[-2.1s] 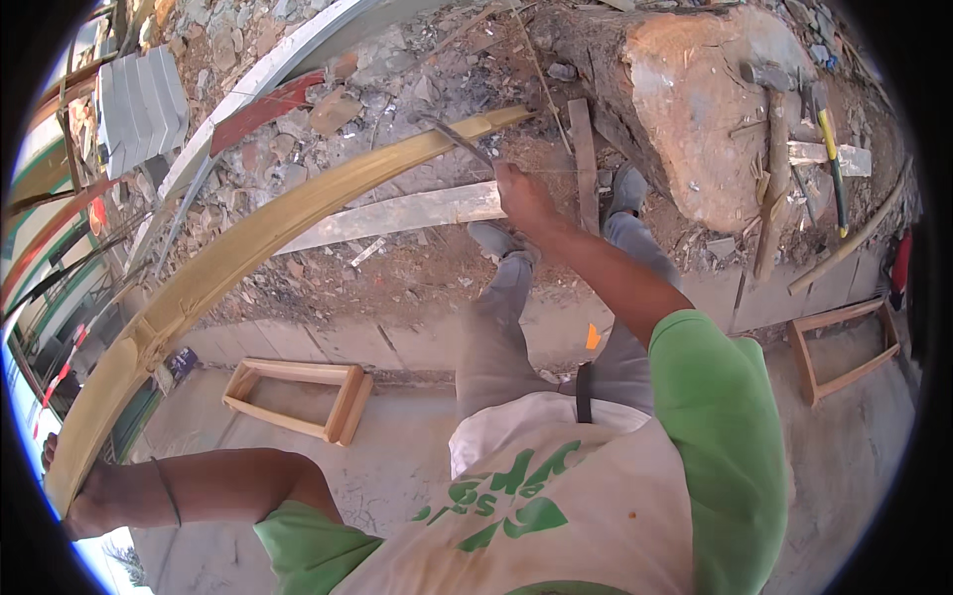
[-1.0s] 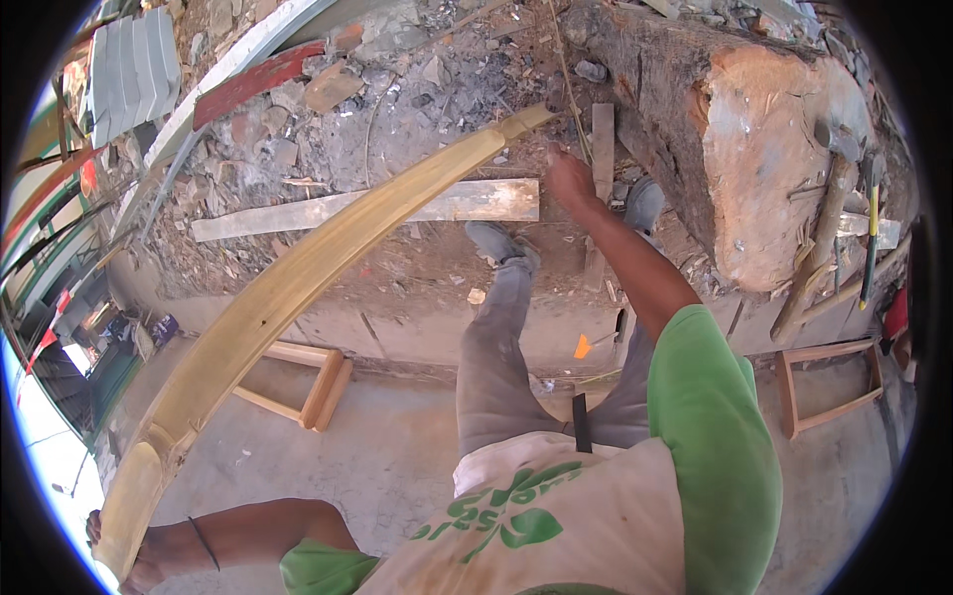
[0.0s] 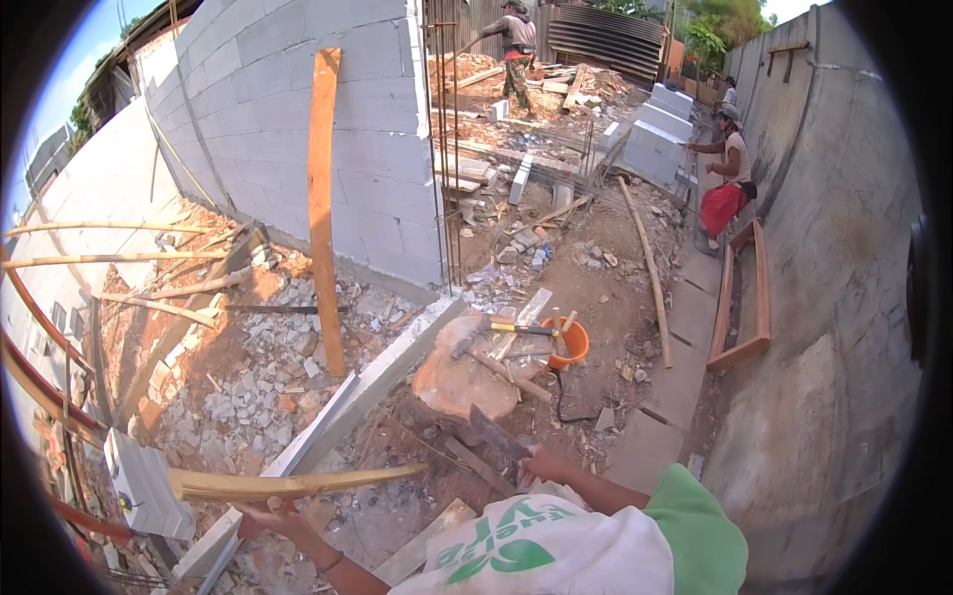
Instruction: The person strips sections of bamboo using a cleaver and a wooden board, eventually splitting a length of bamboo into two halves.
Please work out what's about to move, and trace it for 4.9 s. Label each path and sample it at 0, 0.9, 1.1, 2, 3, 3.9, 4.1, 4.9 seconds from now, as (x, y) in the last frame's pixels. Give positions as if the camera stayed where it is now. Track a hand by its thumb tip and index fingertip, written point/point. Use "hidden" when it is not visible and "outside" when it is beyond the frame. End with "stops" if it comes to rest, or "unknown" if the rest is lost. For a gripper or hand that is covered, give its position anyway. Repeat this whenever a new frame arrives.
long split bamboo strip: (276, 486) (304, 530) (303, 501) (289, 473) (333, 386) (347, 429) (346, 430) (351, 444)
dark steel cleaver: (500, 437) (542, 418) (528, 387) (475, 398) (491, 387) (499, 395) (524, 296) (516, 354)
right hand: (522, 463)/(519, 462) (557, 439)/(557, 444) (540, 429)/(538, 436) (504, 421)/(509, 417) (507, 401)/(511, 399) (516, 417)/(517, 431) (526, 351)/(516, 362) (516, 389)/(511, 396)

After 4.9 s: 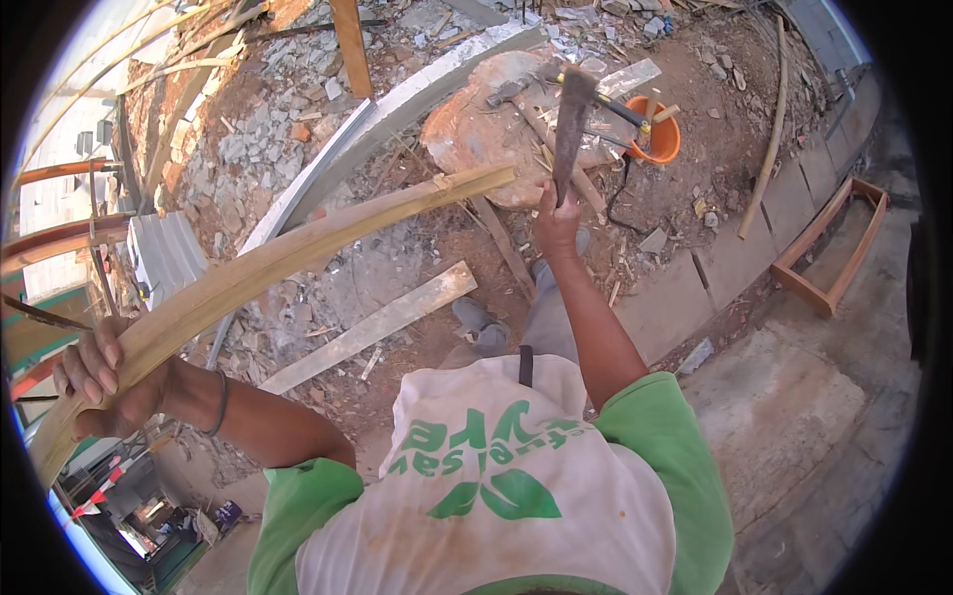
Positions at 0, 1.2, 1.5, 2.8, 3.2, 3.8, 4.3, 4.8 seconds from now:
long split bamboo strip: (246, 275) (257, 220) (259, 201) (249, 206) (234, 195) (264, 208) (259, 218) (263, 262)
dark steel cleaver: (570, 134) (586, 100) (540, 191) (531, 171) (716, 81) (629, 89) (572, 122) (552, 186)
left hand: (85, 432)/(74, 387) (59, 322)/(66, 296) (46, 310)/(50, 284) (63, 257)/(77, 256) (71, 238)/(75, 228) (69, 274)/(78, 270) (73, 276)/(87, 278) (118, 317)/(130, 316)
right hand: (551, 184)/(542, 187) (570, 172)/(562, 178) (542, 205)/(545, 208) (534, 210)/(534, 224) (597, 137)/(576, 129) (580, 160)/(565, 168) (571, 179)/(562, 190) (559, 228)/(557, 240)

